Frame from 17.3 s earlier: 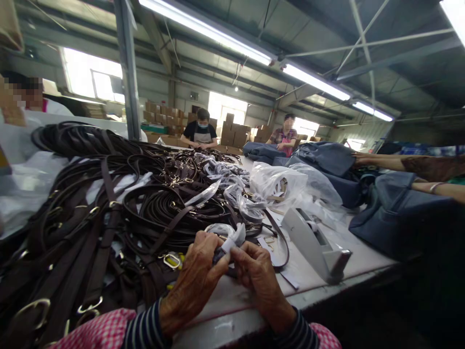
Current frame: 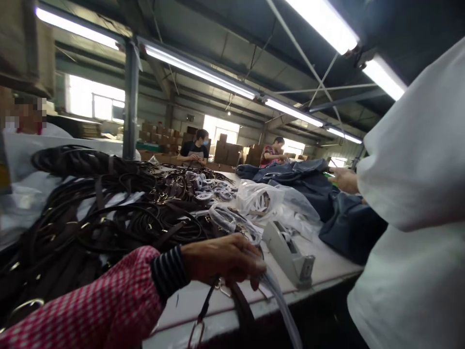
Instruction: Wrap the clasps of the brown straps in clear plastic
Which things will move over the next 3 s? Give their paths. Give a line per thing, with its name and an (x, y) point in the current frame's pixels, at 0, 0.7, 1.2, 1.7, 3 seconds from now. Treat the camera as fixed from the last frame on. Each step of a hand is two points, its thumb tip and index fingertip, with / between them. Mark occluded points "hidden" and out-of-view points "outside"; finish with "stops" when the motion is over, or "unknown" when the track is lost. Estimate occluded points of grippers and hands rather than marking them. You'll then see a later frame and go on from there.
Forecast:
brown strap in clear plastic sleeve: (254, 271) (234, 227) (256, 209) (238, 225) (231, 258)
left hand: (271, 277)/(253, 289) (219, 216)/(204, 223) (260, 197)/(236, 203) (221, 229)/(215, 239) (220, 259)/(216, 269)
right hand: (293, 294)/(286, 276) (262, 245)/(260, 267) (274, 216)/(269, 235) (272, 239)/(265, 220) (229, 263)/(229, 276)

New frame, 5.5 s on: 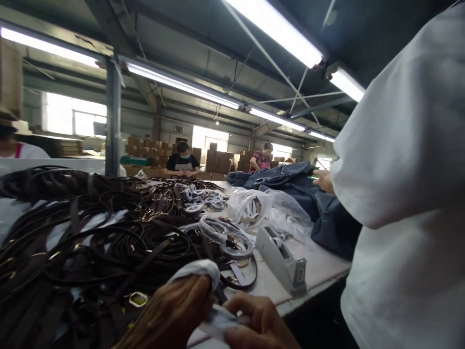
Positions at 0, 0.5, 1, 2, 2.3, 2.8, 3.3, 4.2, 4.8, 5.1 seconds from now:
brown strap in clear plastic sleeve: (200, 286) (204, 254) (209, 220) (190, 242) (192, 209) (197, 237) (200, 251) (204, 252) (195, 259) (195, 261)

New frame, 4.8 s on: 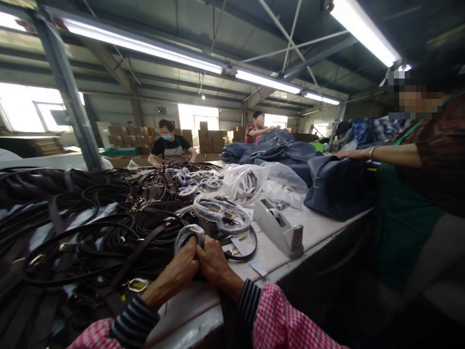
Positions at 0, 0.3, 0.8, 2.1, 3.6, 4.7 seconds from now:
brown strap in clear plastic sleeve: (190, 240) (190, 243) (189, 280) (188, 273) (183, 240) (179, 242)
small white paper strip: (258, 269) (258, 269) (258, 269) (258, 269) (253, 268) (245, 263)
left hand: (197, 263)/(202, 246) (195, 261)/(205, 242) (178, 295)/(183, 303) (185, 293)/(190, 298) (180, 234)/(184, 234) (176, 235)/(185, 237)
right hand: (193, 245)/(195, 250) (194, 242)/(198, 254) (194, 275)/(198, 286) (209, 284)/(203, 287) (258, 273)/(256, 270) (257, 270)/(265, 275)

